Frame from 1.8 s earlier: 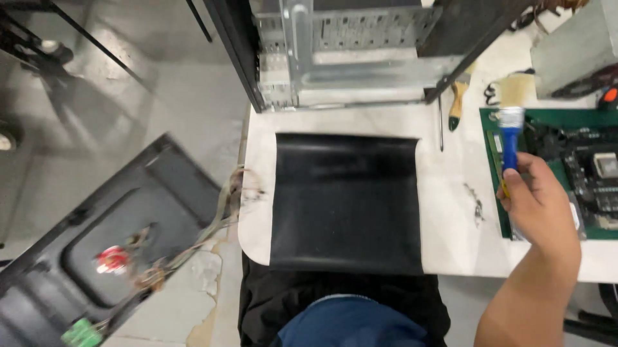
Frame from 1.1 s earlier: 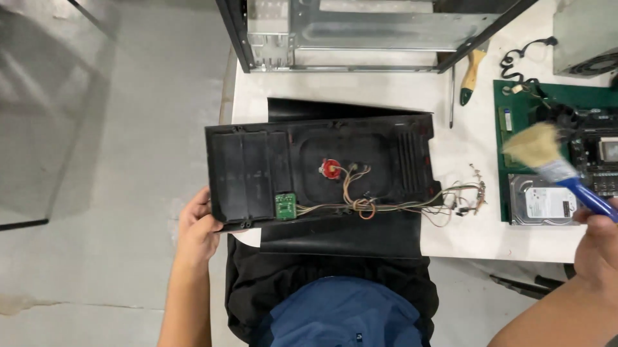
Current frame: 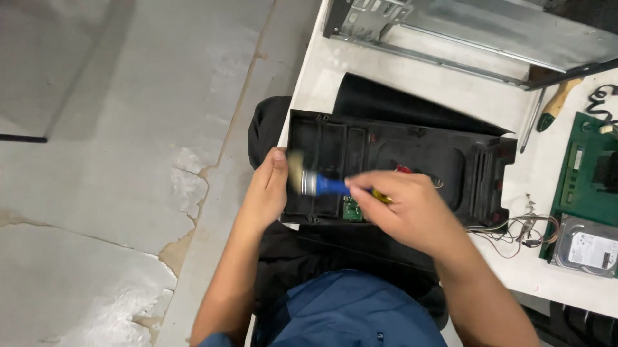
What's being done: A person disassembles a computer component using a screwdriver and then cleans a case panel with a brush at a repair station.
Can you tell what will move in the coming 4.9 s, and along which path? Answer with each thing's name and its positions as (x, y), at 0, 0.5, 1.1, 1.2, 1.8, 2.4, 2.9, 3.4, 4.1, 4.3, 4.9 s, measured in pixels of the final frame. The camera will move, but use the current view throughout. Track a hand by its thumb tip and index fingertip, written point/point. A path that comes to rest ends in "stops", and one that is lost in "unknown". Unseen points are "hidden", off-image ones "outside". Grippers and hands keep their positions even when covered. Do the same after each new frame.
black front case panel with wires: (396, 166) (407, 157) (401, 169) (401, 167) (400, 167) (400, 164) (394, 165) (394, 165) (401, 163) (403, 169) (397, 167)
blue and yellow paintbrush: (333, 186) (347, 182) (346, 188) (345, 187) (337, 193) (339, 192) (351, 200) (376, 207) (355, 193) (357, 197) (377, 179)
left hand: (276, 152)/(295, 158) (283, 146)/(300, 158) (284, 145)/(300, 157) (283, 142)/(299, 156) (292, 147)/(305, 152) (294, 144)/(306, 149) (294, 142)/(300, 158) stops
right hand: (358, 190)/(352, 186) (370, 191)/(362, 185) (360, 189)/(361, 159) (359, 187)/(367, 150) (330, 201)/(324, 199) (331, 200)/(323, 198) (349, 212)/(344, 204) (369, 216)/(362, 210) (347, 211)/(338, 198) (352, 203)/(347, 200) (372, 186)/(373, 182)

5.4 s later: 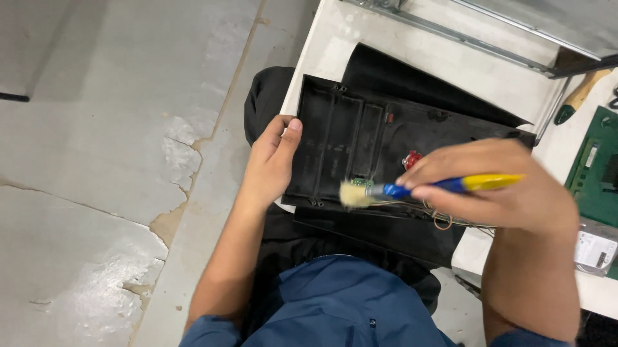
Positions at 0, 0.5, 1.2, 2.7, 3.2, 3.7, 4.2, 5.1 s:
black front case panel with wires: (406, 156) (410, 157) (420, 159) stops
blue and yellow paintbrush: (420, 189) (390, 204) (401, 183) (405, 241) (409, 234) (467, 228) (432, 206) (416, 187)
left hand: (297, 122)/(302, 140) (298, 127)/(303, 138) (301, 137)/(304, 132) (302, 142)/(308, 126) stops
right hand: (413, 192)/(404, 184) (382, 214)/(382, 207) (401, 197)/(386, 187) (411, 248)/(367, 215) (418, 242)/(381, 219) (443, 232)/(419, 223) (418, 222)/(414, 214) (400, 199)/(394, 188)

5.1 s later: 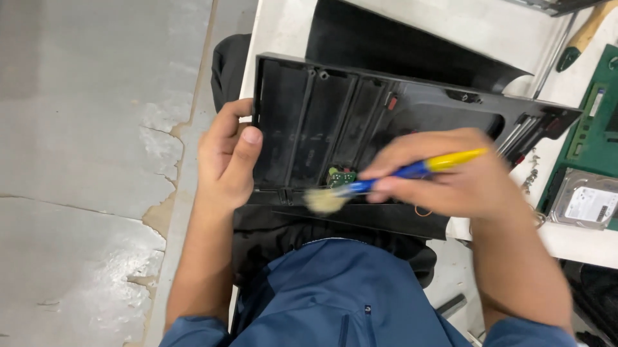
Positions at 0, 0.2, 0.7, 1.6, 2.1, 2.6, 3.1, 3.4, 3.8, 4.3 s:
black front case panel with wires: (398, 143) (397, 143) (403, 146) (396, 145) (385, 142) (388, 147) (398, 143) (391, 139) (394, 135) (391, 143)
blue and yellow paintbrush: (391, 177) (376, 173) (343, 196) (424, 165) (392, 156) (421, 165) (467, 155) (453, 152) (455, 151) (442, 144)
left hand: (256, 131)/(265, 113) (255, 132)/(266, 115) (257, 134)/(267, 116) (257, 124)/(266, 118) (251, 118)/(261, 118) (254, 114)/(265, 114) (261, 111)/(271, 116) (258, 113)/(268, 129) (261, 111)/(269, 134) (264, 110)/(276, 128)
right hand: (374, 194)/(365, 180) (367, 183)/(362, 174) (334, 213)/(330, 202) (405, 179)/(395, 160) (379, 153)/(379, 162) (414, 146)/(417, 155) (473, 164)/(468, 149) (469, 153)/(465, 147) (466, 145)/(461, 140) (449, 133)/(448, 126)

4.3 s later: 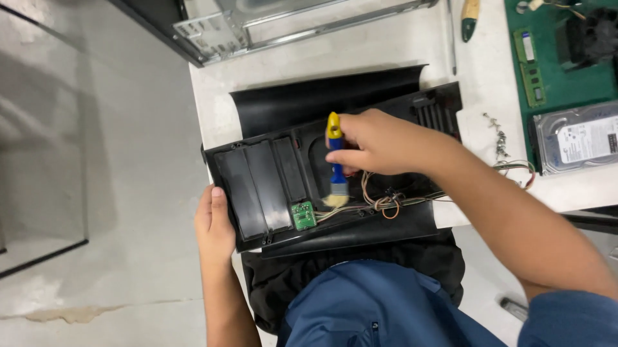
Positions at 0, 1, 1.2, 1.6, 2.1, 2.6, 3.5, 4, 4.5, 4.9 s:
black front case panel with wires: (333, 169) (330, 172) (329, 171) (329, 171) (322, 168) (319, 171) (324, 173) stops
blue and yellow paintbrush: (336, 164) (349, 178) (350, 161) (344, 164) (392, 139) (337, 189) (398, 154) (409, 152) (459, 157) (477, 160)
right hand: (333, 155)/(336, 148) (360, 192)/(362, 188) (368, 188)/(366, 177) (358, 194)/(365, 195) (389, 166)/(394, 164) (345, 196)/(353, 199) (405, 168)/(420, 170) (416, 153)/(427, 150) (465, 161)/(479, 163) (486, 171)/(491, 171)

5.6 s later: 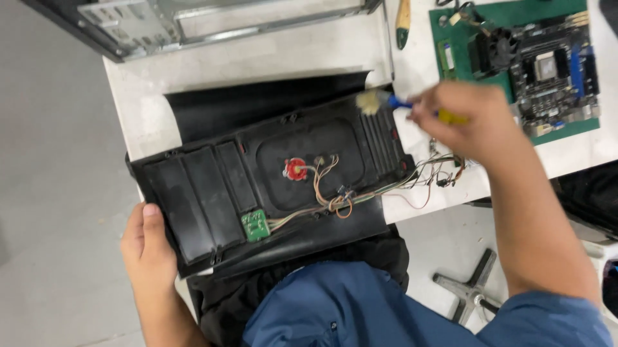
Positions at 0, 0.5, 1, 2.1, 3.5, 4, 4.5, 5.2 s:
black front case panel with wires: (275, 177) (276, 179) (277, 180) (279, 187) (279, 188) (279, 189) (278, 188) (277, 194)
blue and yellow paintbrush: (408, 106) (403, 103) (426, 113) (422, 135) (432, 162) (403, 172) (367, 178) (404, 182)
left hand: (149, 209)/(161, 232) (150, 207)/(164, 228) (151, 207)/(170, 213) (153, 206)/(171, 214) (156, 206)/(171, 219) (157, 205)/(172, 220) (156, 205)/(167, 227) (157, 207)/(171, 222)
right hand: (413, 122)/(428, 127) (419, 130)/(437, 144) (440, 134)/(443, 130) (430, 146)/(438, 158) (432, 160)/(431, 157) (407, 167)/(403, 159) (375, 171)/(367, 169) (400, 185)/(405, 180)

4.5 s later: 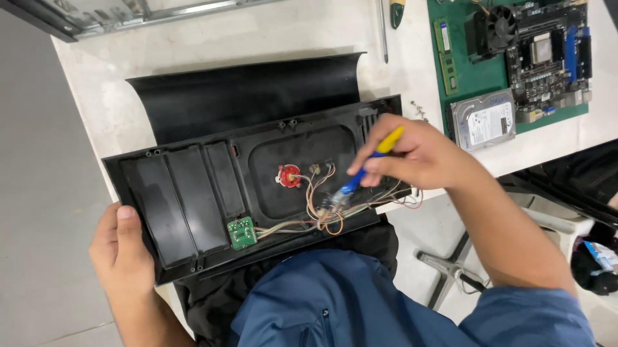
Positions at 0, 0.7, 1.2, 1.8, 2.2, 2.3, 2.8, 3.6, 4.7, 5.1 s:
blue and yellow paintbrush: (359, 177) (398, 178) (413, 187) (415, 159) (422, 158) (429, 161) (436, 165) (416, 138) (422, 164) (432, 164)
left hand: (125, 210)/(140, 232) (126, 212)/(145, 226) (129, 211)/(146, 226) (124, 212)/(137, 240) (118, 212)/(126, 246) (118, 213)/(126, 247) (118, 213)/(132, 238) (113, 216)/(136, 229) (111, 216)/(137, 227) (110, 216)/(138, 225)
right hand: (368, 169)/(360, 167) (394, 182)/(398, 175) (410, 186)/(407, 175) (420, 170)/(419, 153) (427, 167)/(442, 151) (434, 157)/(447, 145) (442, 153)/(450, 152) (418, 150)/(419, 140) (428, 159)/(425, 151) (438, 152)/(439, 148)

